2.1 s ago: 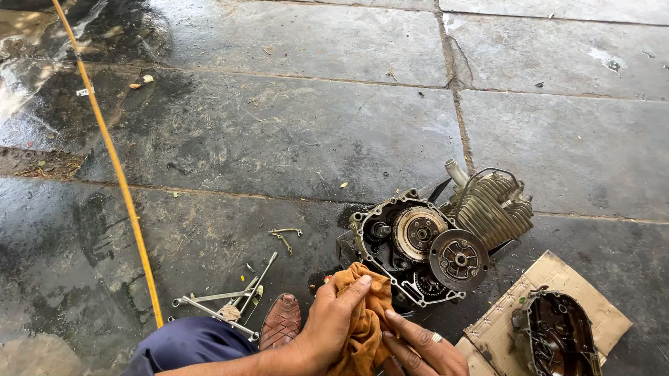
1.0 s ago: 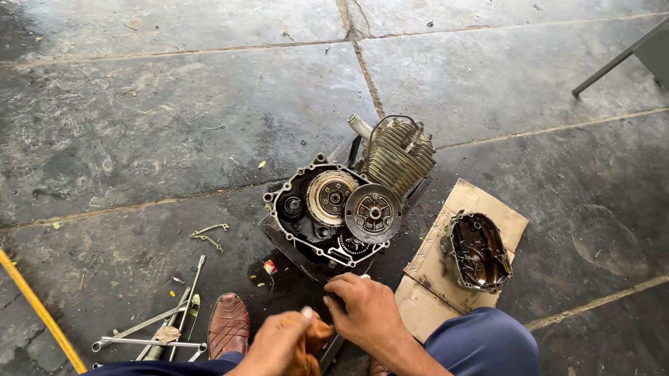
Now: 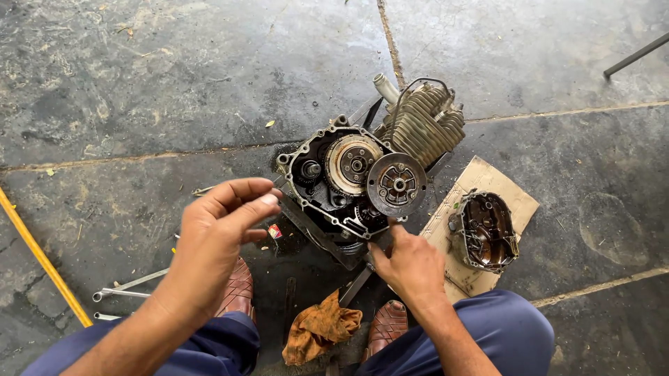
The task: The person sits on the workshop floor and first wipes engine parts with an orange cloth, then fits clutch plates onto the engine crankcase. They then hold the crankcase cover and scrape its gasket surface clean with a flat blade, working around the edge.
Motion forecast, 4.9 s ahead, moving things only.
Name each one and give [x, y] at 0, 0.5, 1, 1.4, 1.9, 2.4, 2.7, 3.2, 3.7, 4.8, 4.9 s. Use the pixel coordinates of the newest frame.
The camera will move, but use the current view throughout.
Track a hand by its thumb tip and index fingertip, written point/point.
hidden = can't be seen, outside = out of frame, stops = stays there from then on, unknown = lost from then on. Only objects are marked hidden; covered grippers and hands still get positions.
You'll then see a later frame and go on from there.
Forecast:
left hand: [265, 200]/[274, 188] [245, 173]/[249, 164] [249, 176]/[253, 166] [292, 203]/[290, 193] [305, 215]/[306, 201] [302, 213]/[302, 201] [296, 212]/[297, 197] stops
right hand: [370, 246]/[389, 235] [376, 241]/[380, 227] [371, 222]/[379, 227] [397, 210]/[443, 171] [364, 204]/[389, 138] [362, 212]/[401, 143] [366, 212]/[403, 161] [374, 217]/[394, 142] [381, 224]/[382, 147] [392, 227]/[369, 155] [392, 226]/[367, 157]

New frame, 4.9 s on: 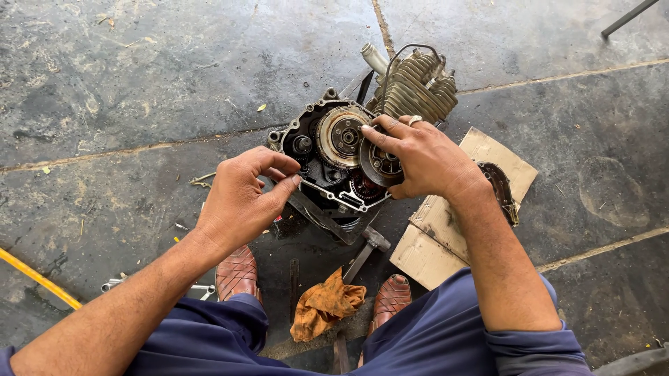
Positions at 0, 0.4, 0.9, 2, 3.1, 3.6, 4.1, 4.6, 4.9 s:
left hand: [297, 179]/[295, 168] [296, 178]/[296, 165] [294, 179]/[294, 168] [299, 191]/[300, 182] [297, 184]/[298, 173] stops
right hand: [391, 194]/[362, 125] [357, 178]/[420, 149] [376, 194]/[394, 114] [399, 203]/[354, 139] [349, 176]/[414, 156] [356, 182]/[407, 146] [358, 187]/[407, 134] [353, 179]/[402, 125] [376, 204]/[391, 107]

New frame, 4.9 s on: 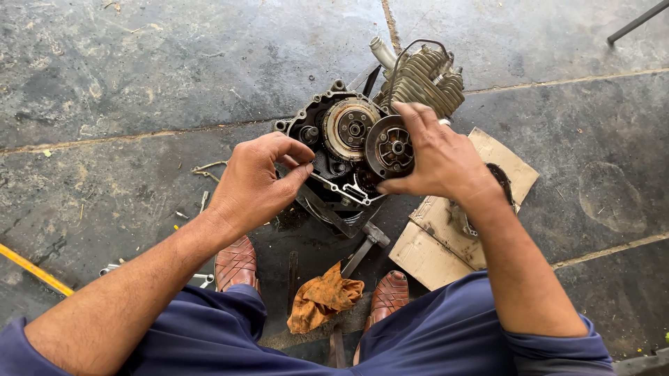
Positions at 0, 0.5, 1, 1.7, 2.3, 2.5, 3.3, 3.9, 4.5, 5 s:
left hand: [309, 166]/[308, 158] [308, 166]/[309, 157] [303, 160]/[303, 150] [308, 161]/[309, 153] [311, 163]/[310, 153] [324, 168]/[322, 138] [347, 172]/[362, 103] [348, 169]/[361, 99] [344, 162]/[357, 95] [345, 166]/[365, 97]
right hand: [383, 195]/[402, 99] [379, 180]/[399, 110] [366, 187]/[412, 112] [394, 187]/[391, 110] [386, 184]/[395, 111] [384, 183]/[397, 111] [369, 187]/[374, 117] [356, 171]/[386, 109] [365, 151]/[394, 106] [364, 164]/[388, 99]

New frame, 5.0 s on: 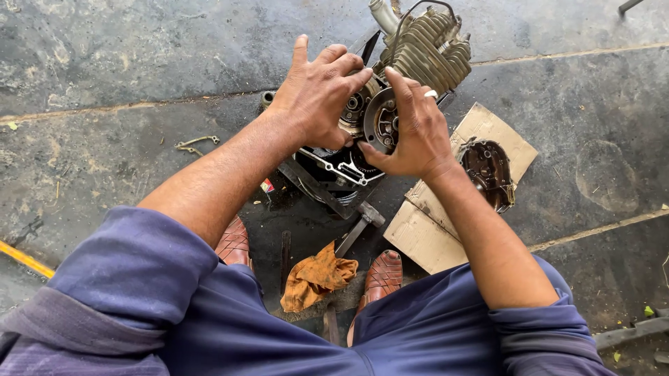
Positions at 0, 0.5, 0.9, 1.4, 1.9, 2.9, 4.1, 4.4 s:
right hand: [363, 141]/[392, 69] [352, 127]/[400, 78] [362, 150]/[368, 97] [358, 128]/[392, 83] [357, 136]/[377, 86] [349, 138]/[371, 84] [365, 151]/[364, 103] [360, 138]/[371, 94]

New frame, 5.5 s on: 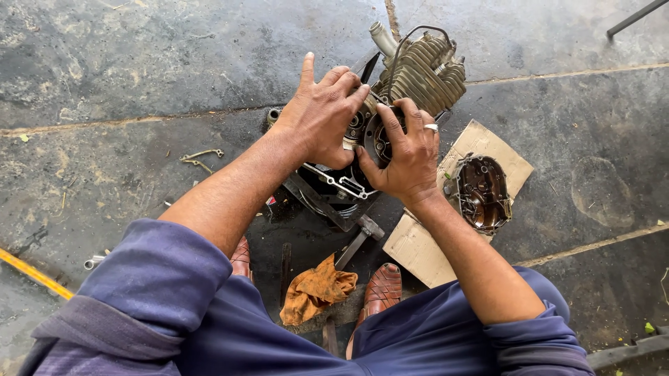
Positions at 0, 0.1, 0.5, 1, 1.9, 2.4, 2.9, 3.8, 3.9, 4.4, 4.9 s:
round metal clutch disc: [394, 140] [394, 140] [394, 141] [394, 140] [395, 140] [395, 139] [396, 140] [397, 147] [397, 152] stops
left hand: [342, 153]/[359, 82] [342, 153]/[359, 81] [339, 156]/[366, 84] [337, 157]/[372, 84] [342, 157]/[365, 70] [341, 155]/[371, 73] [345, 157]/[369, 74] [351, 164]/[375, 79] [350, 172]/[375, 85] [358, 175]/[375, 91] [347, 170]/[377, 95]
right hand: [362, 150]/[382, 105] [361, 149]/[382, 106] [365, 159]/[371, 111] [353, 151]/[394, 95] [367, 158]/[398, 88] [354, 144]/[402, 97] [363, 155]/[390, 98] [362, 156]/[395, 104] [365, 166]/[394, 107] [359, 169]/[403, 116] [368, 172]/[405, 113]

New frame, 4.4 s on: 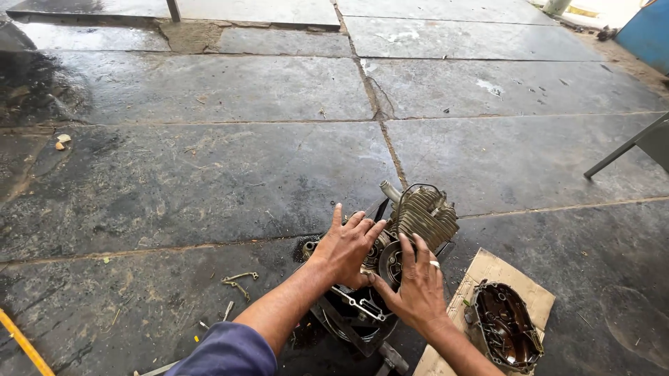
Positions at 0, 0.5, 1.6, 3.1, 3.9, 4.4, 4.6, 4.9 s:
left hand: [371, 284]/[379, 216] [362, 280]/[382, 219] [360, 277]/[374, 213] [363, 275]/[381, 214] [361, 275]/[386, 215] [370, 276]/[385, 214] stops
right hand: [372, 279]/[404, 234] [380, 282]/[405, 232] [372, 292]/[385, 230] [399, 295]/[389, 231] [394, 303]/[393, 229] [382, 282]/[391, 231] [383, 277]/[401, 231] [386, 283]/[397, 231]

